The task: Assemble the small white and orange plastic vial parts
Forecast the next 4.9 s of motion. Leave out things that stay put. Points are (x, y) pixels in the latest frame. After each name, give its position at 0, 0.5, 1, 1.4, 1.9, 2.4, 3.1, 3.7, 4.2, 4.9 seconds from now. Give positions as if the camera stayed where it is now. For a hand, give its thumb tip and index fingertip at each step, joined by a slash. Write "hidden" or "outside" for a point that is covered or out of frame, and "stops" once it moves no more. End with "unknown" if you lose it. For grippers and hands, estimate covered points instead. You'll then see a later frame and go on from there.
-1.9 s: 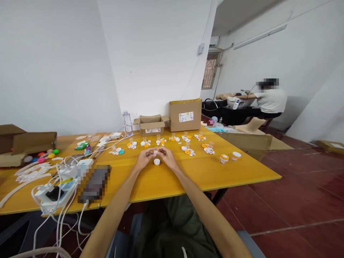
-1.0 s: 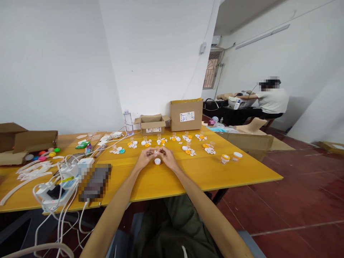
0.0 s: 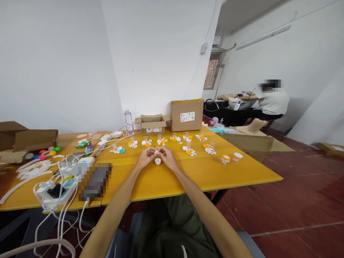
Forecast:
left hand: (159, 155)/(156, 153) (159, 154)/(157, 153) (159, 154)/(156, 153) (158, 154)/(155, 155) (158, 154)/(155, 155) (158, 154)/(155, 155) (158, 154)/(154, 156) (159, 156)/(155, 152) (162, 165)/(159, 156) (160, 160)/(158, 155)

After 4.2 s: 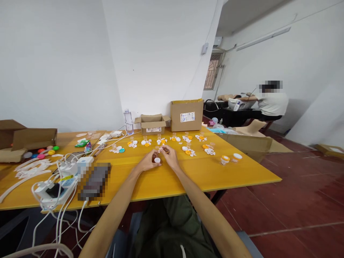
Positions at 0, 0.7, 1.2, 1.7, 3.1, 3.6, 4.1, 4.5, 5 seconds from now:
left hand: (162, 165)/(159, 156) (159, 160)/(158, 154) stops
right hand: (159, 149)/(158, 150) (156, 153)/(156, 153) (155, 155)/(154, 154) stops

